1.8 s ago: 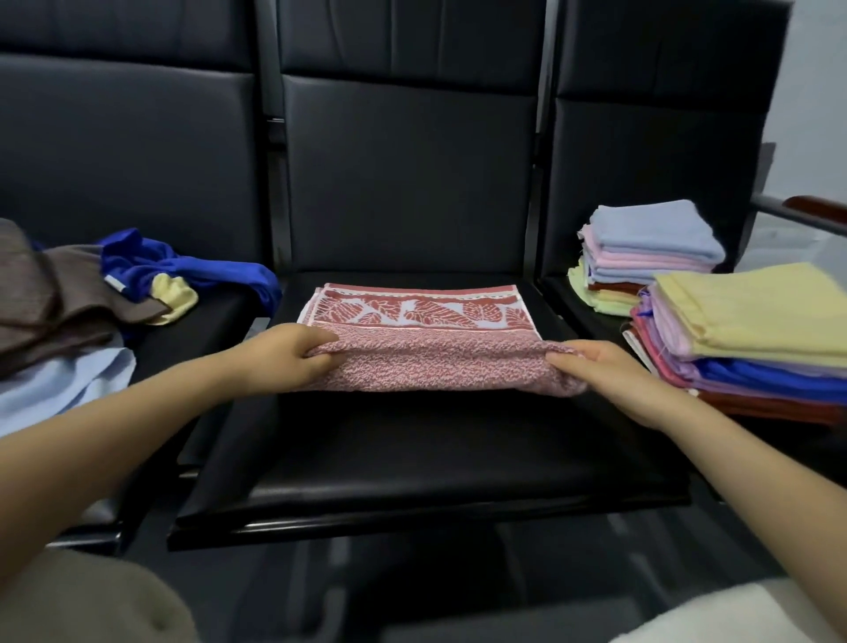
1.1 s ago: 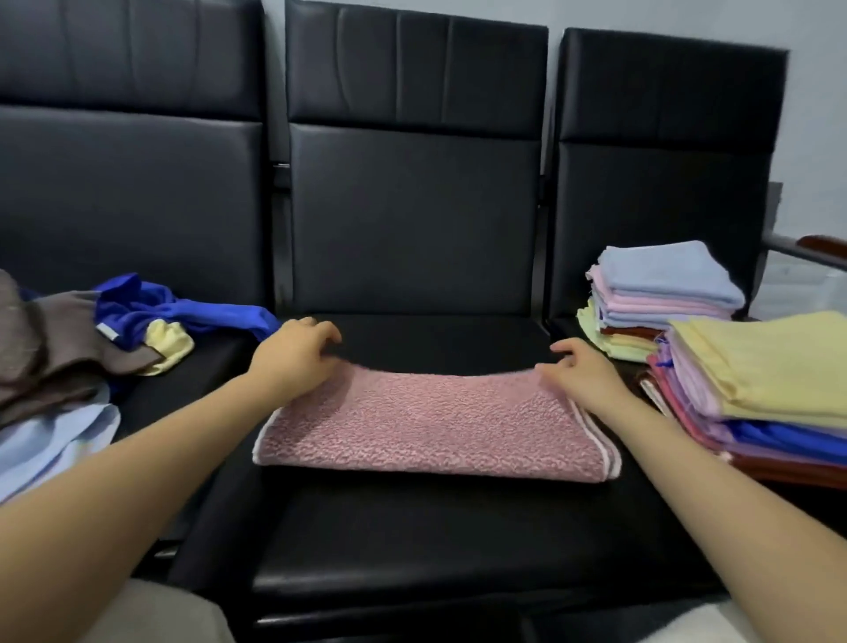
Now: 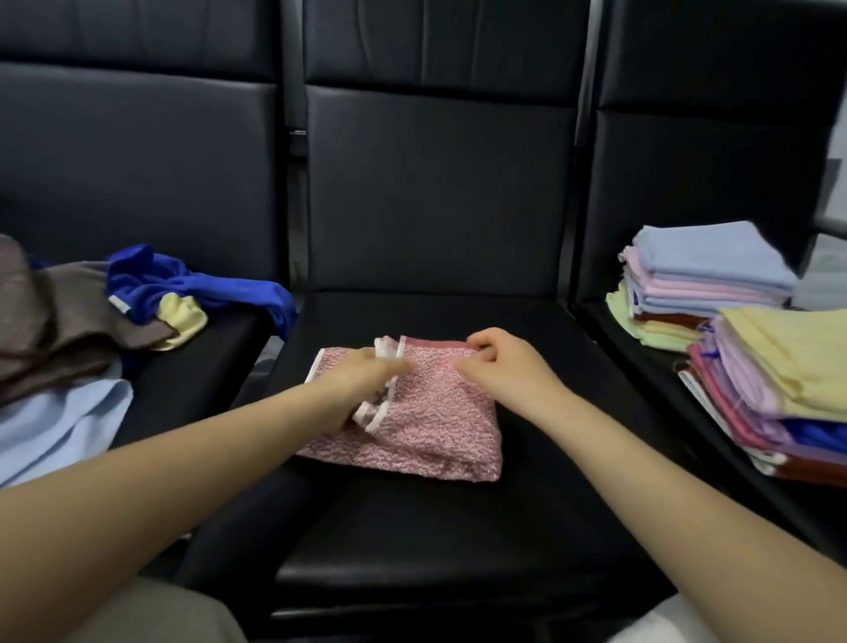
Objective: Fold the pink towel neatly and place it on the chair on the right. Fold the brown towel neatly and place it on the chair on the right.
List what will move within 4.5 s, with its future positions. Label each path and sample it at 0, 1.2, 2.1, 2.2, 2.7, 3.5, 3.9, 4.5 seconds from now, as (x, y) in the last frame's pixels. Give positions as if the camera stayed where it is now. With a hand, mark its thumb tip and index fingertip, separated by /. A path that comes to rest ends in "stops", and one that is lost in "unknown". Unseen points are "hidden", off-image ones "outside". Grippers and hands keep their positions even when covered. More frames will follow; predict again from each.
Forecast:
pink patterned towel: (423, 414) (430, 396) outside outside outside outside (812, 258) (812, 258)
stack of folded yellow, blue and red towels: (778, 391) (778, 391) (778, 391) (778, 391) outside outside outside (804, 327)
left hand: (416, 361)/(406, 368) (411, 371)/(399, 384) (811, 275)/(808, 258) (835, 334)/(809, 322) (841, 366)/(796, 384) (845, 322)/(813, 336) (784, 330)/(769, 349) (355, 316)/(366, 347)
right hand: (454, 360)/(468, 338) (454, 353)/(445, 371) outside outside outside outside outside (457, 349)/(453, 373)

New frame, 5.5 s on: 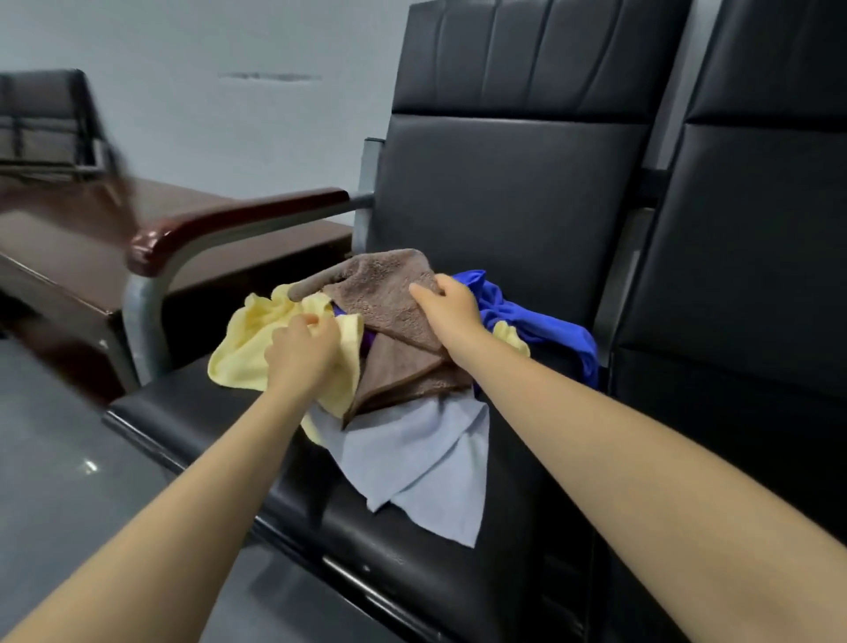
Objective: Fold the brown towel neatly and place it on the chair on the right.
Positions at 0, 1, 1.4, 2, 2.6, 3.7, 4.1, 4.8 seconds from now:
brown towel: (384, 292) outside outside outside outside outside outside outside
left hand: (326, 314)/(315, 318) outside (837, 521)/(817, 508) outside (821, 486)/(822, 463) outside outside outside
right hand: (412, 281)/(420, 281) outside outside outside outside outside outside outside

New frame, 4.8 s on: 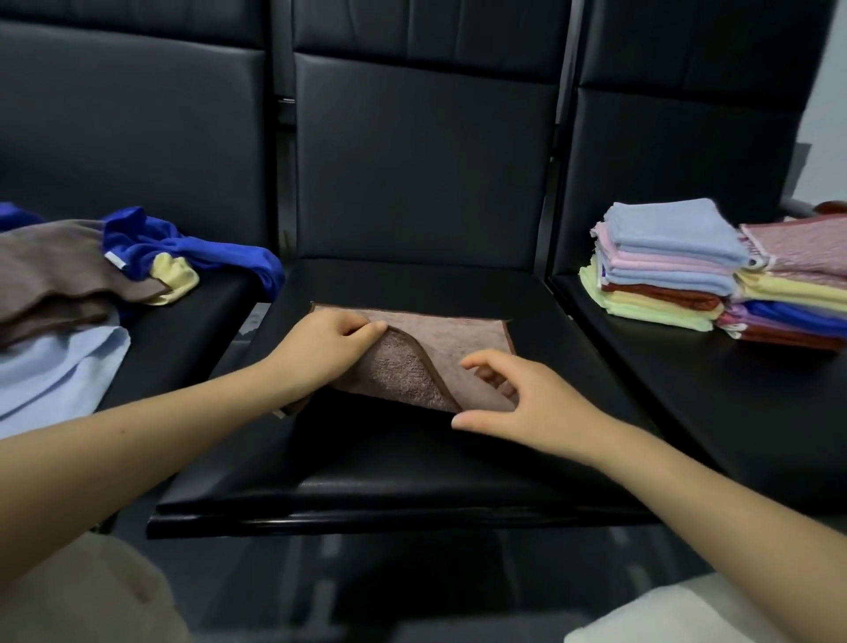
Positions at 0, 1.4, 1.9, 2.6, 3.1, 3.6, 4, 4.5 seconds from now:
brown towel: (413, 361) (418, 386) (417, 357) (412, 354) (368, 346) (367, 354) (462, 344) (747, 355)
left hand: (385, 317)/(361, 353) (332, 340)/(326, 356) (353, 301)/(350, 303) (431, 377)/(420, 348) (307, 317)/(317, 329) (346, 342)/(334, 338) (432, 321)/(429, 313) (695, 344)/(684, 320)
right hand: (451, 417)/(453, 370) (513, 361)/(503, 366) (504, 333)/(519, 346) (487, 361)/(498, 372) (405, 283)/(399, 289) (395, 339)/(433, 331) (477, 337)/(483, 343) (766, 357)/(780, 345)

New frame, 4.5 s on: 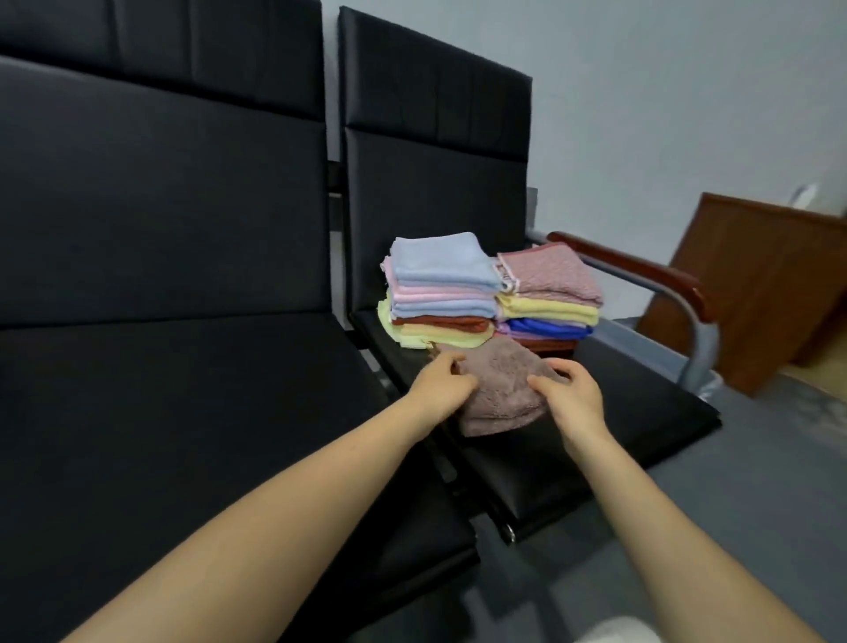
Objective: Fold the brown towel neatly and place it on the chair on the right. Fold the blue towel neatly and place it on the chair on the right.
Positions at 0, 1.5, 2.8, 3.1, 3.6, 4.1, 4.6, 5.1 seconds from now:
brown towel: (500, 384) hidden (516, 406) stops
royal blue towel: outside outside (110, 400) (245, 439) (219, 454) (177, 436) (133, 524) (115, 537)
left hand: (470, 374)/(462, 350) outside outside/(2, 378) (168, 475)/(168, 476) (129, 430)/(118, 470) (42, 338)/(23, 371) (60, 388)/(26, 365) (33, 390)/(5, 426)
right hand: (526, 376)/(535, 362) outside (115, 258)/(81, 294) (268, 358)/(247, 383) (268, 437)/(278, 429) (274, 366)/(266, 402) (270, 348)/(277, 373) (249, 371)/(248, 373)

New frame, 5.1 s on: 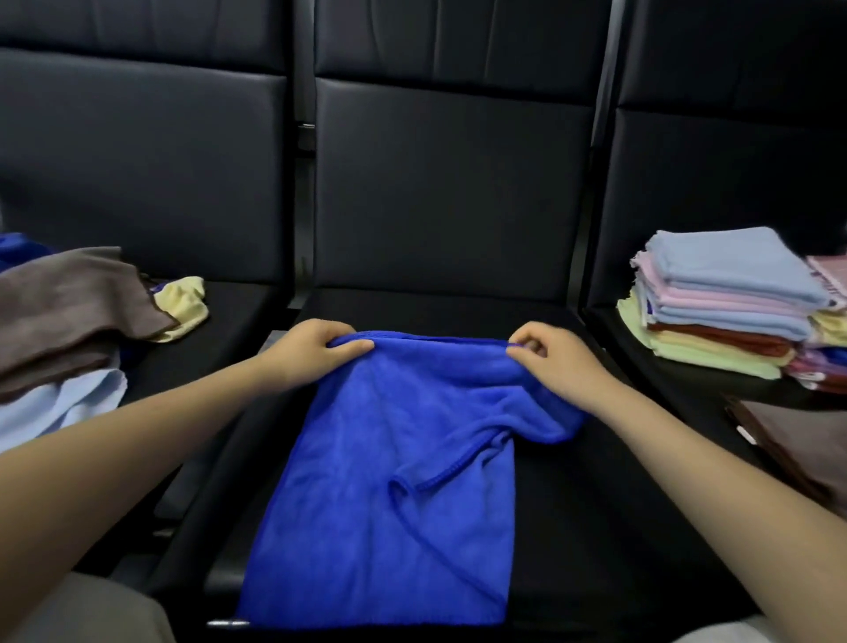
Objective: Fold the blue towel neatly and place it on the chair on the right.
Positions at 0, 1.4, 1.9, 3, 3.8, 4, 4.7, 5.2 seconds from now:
royal blue towel: (404, 464) (379, 441) (430, 438) (408, 440) (420, 430) (426, 423) (449, 477) (465, 439)
left hand: (371, 340)/(352, 362) (356, 414)/(361, 408) (369, 419)/(366, 394) (336, 348)/(311, 333) (440, 567)/(432, 515) (408, 469)/(399, 461) (343, 460)/(329, 477) (325, 351)/(336, 365)
right hand: (507, 352)/(510, 354) (400, 445)/(404, 444) (599, 460)/(649, 488) (489, 460)/(510, 460) (504, 514)/(508, 511) (517, 526)/(534, 518) (566, 440)/(555, 460) (583, 379)/(594, 413)

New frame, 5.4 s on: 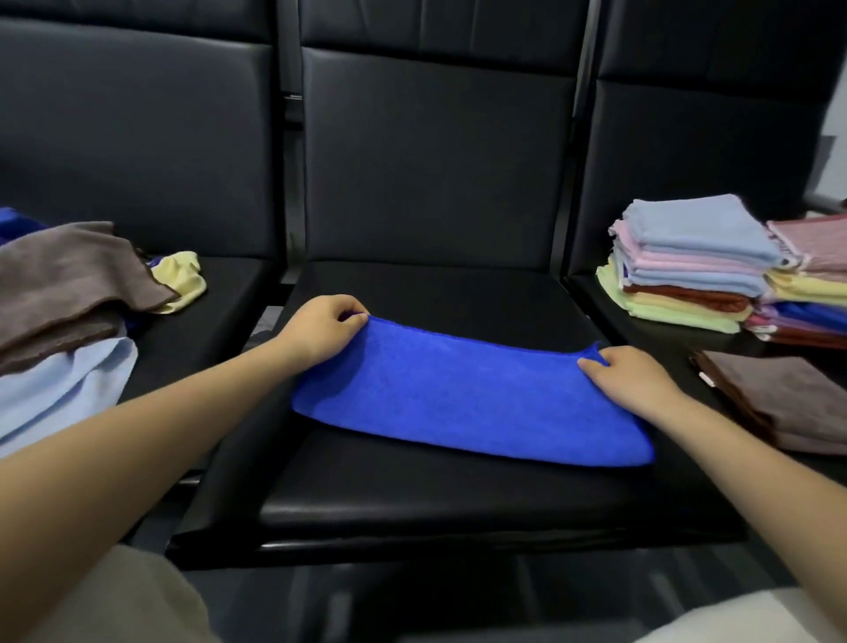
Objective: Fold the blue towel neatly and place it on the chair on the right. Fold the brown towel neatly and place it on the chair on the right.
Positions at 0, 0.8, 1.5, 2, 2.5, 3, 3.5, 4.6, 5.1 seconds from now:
royal blue towel: (470, 394) (460, 371) (432, 363) (417, 362) (379, 369) (445, 365) (719, 347) (815, 413) hidden
left hand: (360, 311)/(367, 321) (352, 309)/(343, 300) (389, 305)/(407, 330) (398, 317)/(404, 325) (333, 351)/(306, 362) (417, 326)/(418, 339) (632, 321)/(645, 323) (403, 308)/(402, 316) (76, 292)/(76, 286)
right hand: (580, 356)/(595, 383) (565, 331)/(588, 354) (471, 293)/(471, 302) (458, 341)/(471, 330) (417, 353)/(454, 352) (462, 340)/(481, 350) (737, 338)/(733, 321) (487, 317)/(483, 330) (248, 313)/(242, 324)

